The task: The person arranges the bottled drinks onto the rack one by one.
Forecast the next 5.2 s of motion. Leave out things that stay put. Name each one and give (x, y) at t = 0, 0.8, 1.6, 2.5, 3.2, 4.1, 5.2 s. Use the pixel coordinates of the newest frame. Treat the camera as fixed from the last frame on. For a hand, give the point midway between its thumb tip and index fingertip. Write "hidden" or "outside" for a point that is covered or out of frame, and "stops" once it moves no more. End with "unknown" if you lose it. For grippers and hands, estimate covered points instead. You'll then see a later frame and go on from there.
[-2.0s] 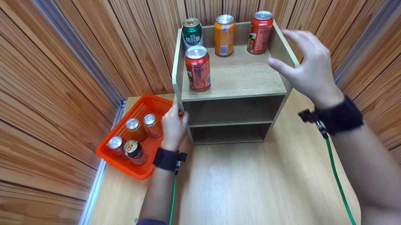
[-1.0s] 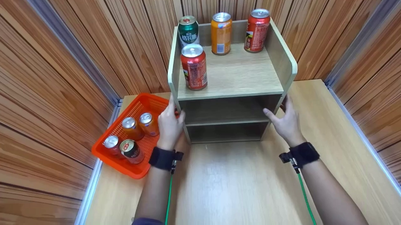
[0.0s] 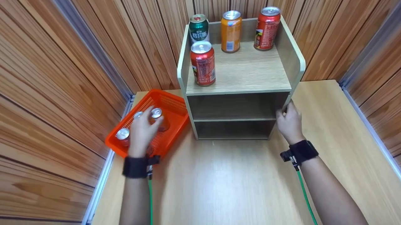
green and white drink can: (149, 149) (145, 144) (145, 144) (156, 125) (201, 137) (227, 160) (226, 161)
left hand: (162, 113) (148, 139) (151, 139) (156, 120) (206, 133) (233, 157) (218, 126)

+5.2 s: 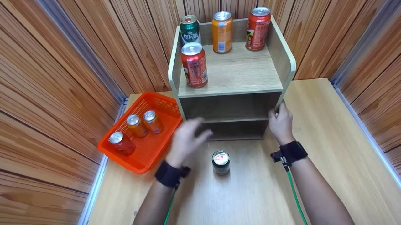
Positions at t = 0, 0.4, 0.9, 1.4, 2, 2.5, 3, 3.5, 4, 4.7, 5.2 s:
green and white drink can: (221, 163) (221, 163) (221, 163) (221, 163) (221, 163) (221, 163) (220, 163) (220, 163) (221, 157) (230, 120) (235, 70)
left hand: (211, 128) (181, 103) (184, 101) (185, 103) stops
right hand: (276, 105) (276, 105) (276, 106) (280, 103) (238, 141) (221, 160) (220, 161) (220, 161) (220, 153) (228, 113) (232, 58)

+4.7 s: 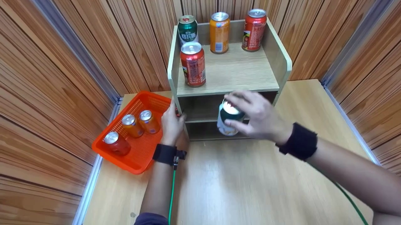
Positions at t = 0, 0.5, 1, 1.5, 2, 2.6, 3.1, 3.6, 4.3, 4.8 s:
green and white drink can: (230, 117) (235, 69) (230, 55) (225, 61) stops
right hand: (228, 111) (233, 57) (227, 42) (222, 48) (222, 48) (223, 47) (258, 39) (288, 59) (268, 99) (267, 101)

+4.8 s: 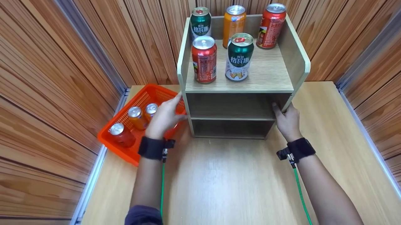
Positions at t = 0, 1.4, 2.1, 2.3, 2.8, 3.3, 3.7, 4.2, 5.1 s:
orange soda can: (153, 113) (159, 116) (161, 123) (156, 118) (166, 114) (187, 124) (205, 135) (223, 149) (232, 159)
left hand: (188, 103) (164, 115) (166, 120) (161, 115) (169, 108) (190, 117) (210, 128) (230, 143) (239, 157)
right hand: (279, 103) (279, 107) (280, 107) (279, 106) (278, 109) stops

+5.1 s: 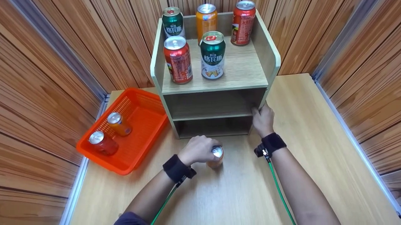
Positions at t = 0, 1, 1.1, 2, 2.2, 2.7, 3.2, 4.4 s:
left hand: (223, 154) (216, 138) (206, 127) (168, 98) stops
right hand: (258, 105) (258, 106) (258, 107) (257, 106) (257, 103) (259, 113) (228, 148) (212, 158)

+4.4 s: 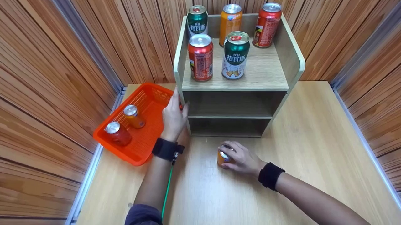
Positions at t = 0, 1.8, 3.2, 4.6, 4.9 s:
orange soda can: (224, 156) (270, 88) (276, 51) (273, 55) (272, 57)
right hand: (223, 157) (266, 77) (272, 38) (271, 42) (271, 44)

